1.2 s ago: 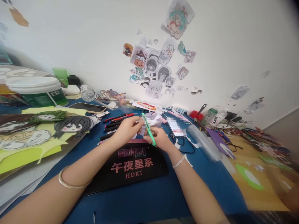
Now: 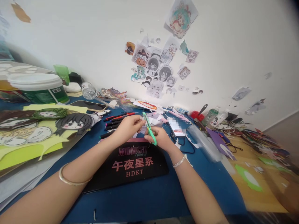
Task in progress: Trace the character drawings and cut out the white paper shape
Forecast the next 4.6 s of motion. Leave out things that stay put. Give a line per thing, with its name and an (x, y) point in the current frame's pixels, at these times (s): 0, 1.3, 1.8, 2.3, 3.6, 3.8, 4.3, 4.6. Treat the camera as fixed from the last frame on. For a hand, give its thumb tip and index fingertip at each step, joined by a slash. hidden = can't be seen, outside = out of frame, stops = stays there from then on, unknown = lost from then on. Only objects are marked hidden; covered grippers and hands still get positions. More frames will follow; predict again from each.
green scissors: (150, 129) hidden hidden (139, 133) (165, 122) (165, 122) (159, 125) (154, 129)
white tracing paper sheet: (156, 118) (156, 118) (156, 118) (156, 119) (164, 105) (163, 105) (150, 95) (143, 91)

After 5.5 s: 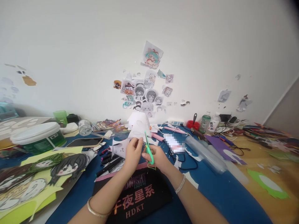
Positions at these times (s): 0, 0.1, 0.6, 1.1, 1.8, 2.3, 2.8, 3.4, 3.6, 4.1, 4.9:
white tracing paper sheet: (138, 126) (140, 128) (139, 125) (138, 124) (144, 126) (149, 127) (154, 132) (156, 131) (156, 130) (159, 131) (158, 128)

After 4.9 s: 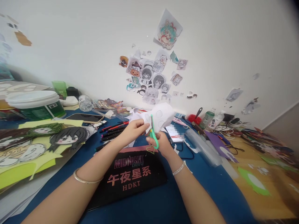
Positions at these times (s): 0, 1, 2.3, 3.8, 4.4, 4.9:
white tracing paper sheet: (159, 116) (159, 119) (161, 118) (164, 118) (150, 113) (142, 125)
left hand: (150, 124)/(146, 132) (150, 122)/(143, 131) (150, 123)/(145, 133) (149, 121)/(141, 131) (142, 116)/(137, 125) (144, 123)/(136, 129)
right hand: (145, 140)/(147, 136) (147, 139)/(147, 137) (146, 139)/(146, 136) (146, 138)/(147, 139) (147, 144)/(146, 141) (153, 149)/(152, 148)

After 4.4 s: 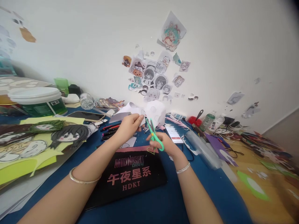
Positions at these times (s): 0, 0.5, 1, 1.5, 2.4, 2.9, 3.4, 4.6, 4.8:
green scissors: (154, 134) (157, 139) (157, 140) (153, 141) (156, 133) (156, 133) (156, 133) (154, 134) (153, 136)
white tracing paper sheet: (152, 113) (144, 125) (143, 134) (147, 129) (149, 125) (150, 124) (151, 123) (150, 121) (148, 122)
left hand: (144, 116)/(139, 125) (146, 123)/(137, 129) (149, 130)/(140, 136) (149, 130)/(141, 136) (156, 130)/(149, 138) (154, 130)/(148, 139) (155, 129)/(149, 138) (152, 127)/(145, 135) (151, 128)/(143, 136)
right hand: (149, 144)/(147, 141) (155, 149)/(153, 148) (155, 150)/(155, 151) (151, 151)/(150, 152) (151, 139)/(151, 144) (151, 137)/(150, 143) (150, 138)/(151, 138) (147, 142)/(150, 140) (147, 145)/(150, 142)

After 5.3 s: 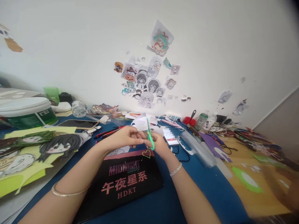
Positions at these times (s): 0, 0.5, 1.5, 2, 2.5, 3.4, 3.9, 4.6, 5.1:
white tracing paper sheet: (146, 126) (144, 124) (141, 134) (141, 137) (141, 135) (140, 137) (139, 142) (137, 145) (137, 145)
left hand: (146, 139)/(143, 142) (144, 131)/(141, 139) (140, 135)/(135, 144) (142, 133)/(137, 141) (144, 130)/(138, 139) (143, 130)/(138, 138) (144, 130)/(136, 137) stops
right hand: (143, 142)/(145, 141) (142, 145)/(145, 141) (142, 149)/(144, 146) stops

